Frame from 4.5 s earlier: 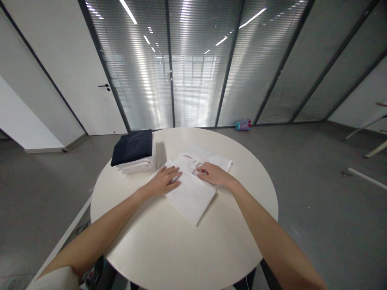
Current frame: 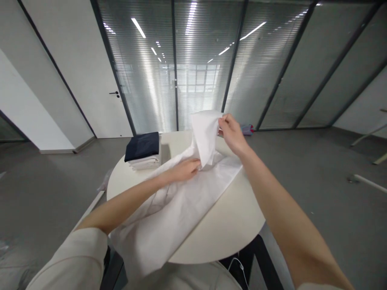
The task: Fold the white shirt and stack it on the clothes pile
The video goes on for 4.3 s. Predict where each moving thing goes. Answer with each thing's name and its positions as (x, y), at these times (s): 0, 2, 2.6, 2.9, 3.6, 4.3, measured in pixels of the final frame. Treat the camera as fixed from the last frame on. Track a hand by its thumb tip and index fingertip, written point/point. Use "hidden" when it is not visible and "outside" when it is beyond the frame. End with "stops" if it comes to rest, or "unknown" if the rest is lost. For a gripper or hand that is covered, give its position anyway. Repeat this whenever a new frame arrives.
white shirt: (181, 193) (213, 173) (204, 140) (195, 155) (210, 142) (206, 144)
left hand: (195, 159)/(198, 165) (191, 183)/(189, 162) (183, 126)/(184, 128) unknown
right hand: (219, 115)/(223, 123) (280, 72)/(269, 88) (212, 134)/(223, 100) (192, 147)/(199, 126) (195, 150)/(192, 141) (149, 156)/(144, 144)

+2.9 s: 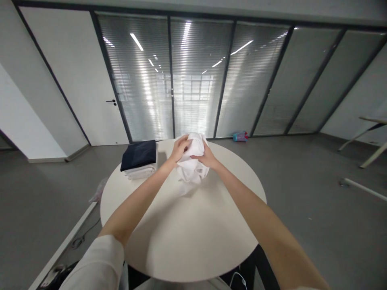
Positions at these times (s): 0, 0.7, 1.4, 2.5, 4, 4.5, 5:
white shirt: (192, 163) (205, 149) (200, 154) stops
navy shirt: (139, 155) (139, 155) (137, 154) (185, 201) (182, 222) (191, 223) (193, 237)
right hand: (189, 155)/(195, 134) (192, 158)/(189, 149) (145, 164)/(141, 153) (214, 186)/(211, 195) (220, 191)/(216, 189) (248, 231)/(246, 230) (233, 225)/(224, 216)

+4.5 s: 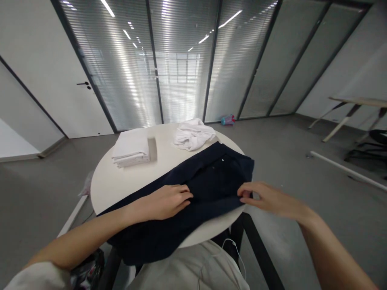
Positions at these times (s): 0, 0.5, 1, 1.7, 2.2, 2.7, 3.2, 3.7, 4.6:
navy shirt: (187, 200) (189, 211) (189, 211) (254, 197) (195, 198) (200, 112) (194, 129) stops
left hand: (190, 202)/(195, 199) (194, 188)/(190, 180) (194, 199)/(192, 181) (179, 172)/(179, 154) (171, 132)/(155, 115) (164, 144)/(162, 136) (169, 171)/(171, 172) (168, 170)/(170, 170) (133, 146)/(134, 142)
right hand: (238, 199)/(236, 199) (225, 197)/(217, 190) (216, 177)/(215, 180) (281, 90)/(281, 95) (197, 160)/(191, 121) (203, 113)/(214, 95) (185, 141)/(185, 128) (197, 141)/(199, 131) (195, 153)/(193, 153)

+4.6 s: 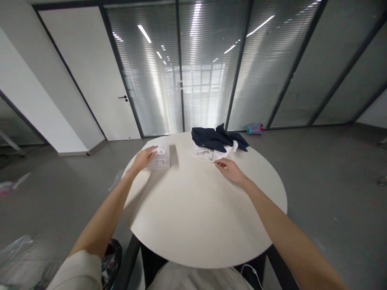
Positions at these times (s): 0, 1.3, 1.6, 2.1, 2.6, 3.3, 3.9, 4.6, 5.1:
white shirt: (156, 152) (192, 194) (197, 192) (222, 205) (223, 209) (209, 217) (214, 217) (208, 220) (211, 220)
left hand: (156, 152)/(157, 149) (179, 193)/(182, 190) (173, 188)/(178, 184) (193, 209)/(201, 196) (203, 213)/(225, 218) (127, 221)/(133, 221) (178, 216)/(193, 211) (171, 241)/(183, 233) (197, 229)/(204, 213)
right hand: (216, 164)/(213, 165) (195, 208)/(188, 190) (208, 199)/(201, 200) (259, 207)/(253, 210) (248, 219)/(243, 206) (331, 199)/(326, 194) (238, 190)/(228, 174) (220, 194)/(219, 186) (223, 192)/(227, 195)

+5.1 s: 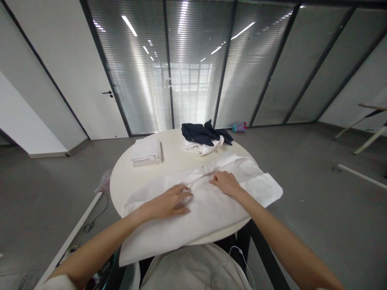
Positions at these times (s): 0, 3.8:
white shirt: (201, 203) (214, 181)
left hand: (188, 213)/(194, 199) (208, 202)/(207, 160)

